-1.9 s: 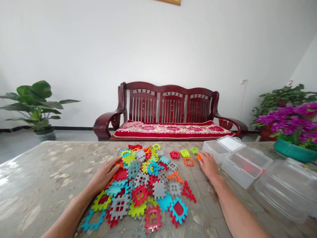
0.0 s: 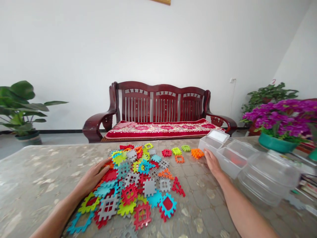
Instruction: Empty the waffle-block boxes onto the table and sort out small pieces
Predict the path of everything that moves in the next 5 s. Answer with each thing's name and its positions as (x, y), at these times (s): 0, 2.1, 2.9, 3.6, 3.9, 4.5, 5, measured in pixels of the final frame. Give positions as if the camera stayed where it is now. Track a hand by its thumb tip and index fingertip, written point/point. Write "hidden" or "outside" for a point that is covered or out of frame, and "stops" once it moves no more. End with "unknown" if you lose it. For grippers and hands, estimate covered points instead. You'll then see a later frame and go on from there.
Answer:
right hand: (205, 152)/(202, 149) (202, 152)/(204, 147) (192, 153)/(198, 146) (198, 153)/(202, 147) (194, 152)/(198, 144) (201, 150)/(206, 144) (194, 154)/(199, 147)

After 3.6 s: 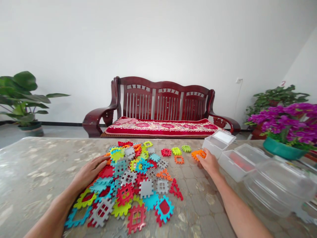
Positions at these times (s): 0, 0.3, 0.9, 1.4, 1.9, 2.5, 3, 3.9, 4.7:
stack of small orange waffle blocks: (198, 155) (196, 152) (200, 156) (198, 154) (200, 155) (201, 156) (203, 156) (204, 157) (201, 155)
right hand: (198, 155)/(203, 148) (195, 153)/(199, 145) (202, 151)/(208, 146) (195, 156)/(200, 149) (200, 157)/(203, 151) (200, 157)/(204, 151) (203, 154)/(208, 150) (205, 156)/(211, 151) (201, 158)/(202, 153)

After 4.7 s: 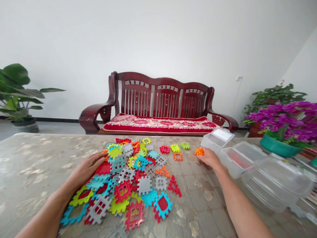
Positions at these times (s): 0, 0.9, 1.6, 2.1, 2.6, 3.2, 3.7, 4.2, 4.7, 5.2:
right hand: (199, 155)/(201, 150) (196, 153)/(202, 151) (186, 149)/(180, 145) (187, 149)/(185, 140) (188, 148)/(184, 138) (189, 149)/(184, 146) (190, 147)/(188, 146) (190, 147)/(187, 141) (182, 147)/(179, 141) (175, 150)/(173, 145)

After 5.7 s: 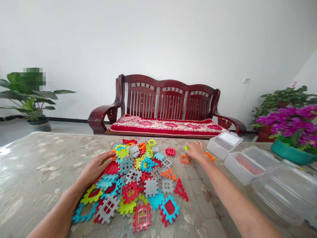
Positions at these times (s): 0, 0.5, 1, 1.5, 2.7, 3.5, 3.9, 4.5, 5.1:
orange square frame block: (185, 159) (183, 160) (195, 160) (199, 162) stops
stack of small red waffle blocks: (170, 152) (170, 152) (170, 152) (169, 152) (186, 154) stops
left hand: (114, 158)/(116, 154) (113, 158)/(116, 154) (114, 158)/(116, 154) (113, 158)/(116, 155) (125, 156)/(128, 150) (131, 141)/(133, 139) unknown
right hand: (188, 151)/(187, 148) (182, 161)/(179, 158) (196, 162)/(190, 159) (169, 156)/(164, 150) (179, 167)/(177, 159) (181, 165)/(177, 160) stops

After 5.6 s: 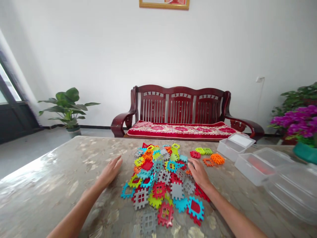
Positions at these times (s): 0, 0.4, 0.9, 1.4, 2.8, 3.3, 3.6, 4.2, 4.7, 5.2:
small gray window block: hidden hidden hidden hidden (191, 164) (191, 164) (191, 164) (189, 166) (183, 175) (189, 165)
left hand: (120, 159)/(122, 156) (128, 164)/(128, 159) stops
right hand: (189, 163)/(186, 161) (189, 163)/(186, 162) (190, 164)/(186, 162) (191, 163)/(188, 161) (198, 165)/(195, 160) (196, 168)/(192, 162) (200, 168)/(195, 161) (190, 165)/(189, 159) (185, 183)/(178, 169) (194, 165)/(189, 159)

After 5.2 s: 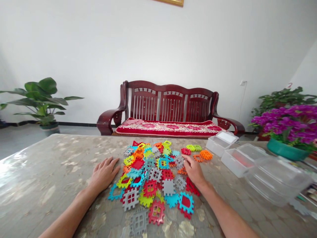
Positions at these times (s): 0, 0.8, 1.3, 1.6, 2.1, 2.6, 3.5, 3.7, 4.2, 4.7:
small gray window block: (180, 161) (184, 161) (184, 161) (185, 161) (186, 160) (183, 159) (181, 160) (183, 159) (191, 156) (187, 159)
right hand: (185, 161)/(180, 156) (186, 166)/(185, 156) (185, 165)/(185, 158) (185, 164)/(185, 157) (190, 164)/(188, 153) (184, 163)/(186, 154) (179, 162)/(183, 150) (183, 163)/(183, 151) (189, 158)/(192, 148) (188, 162)/(189, 151)

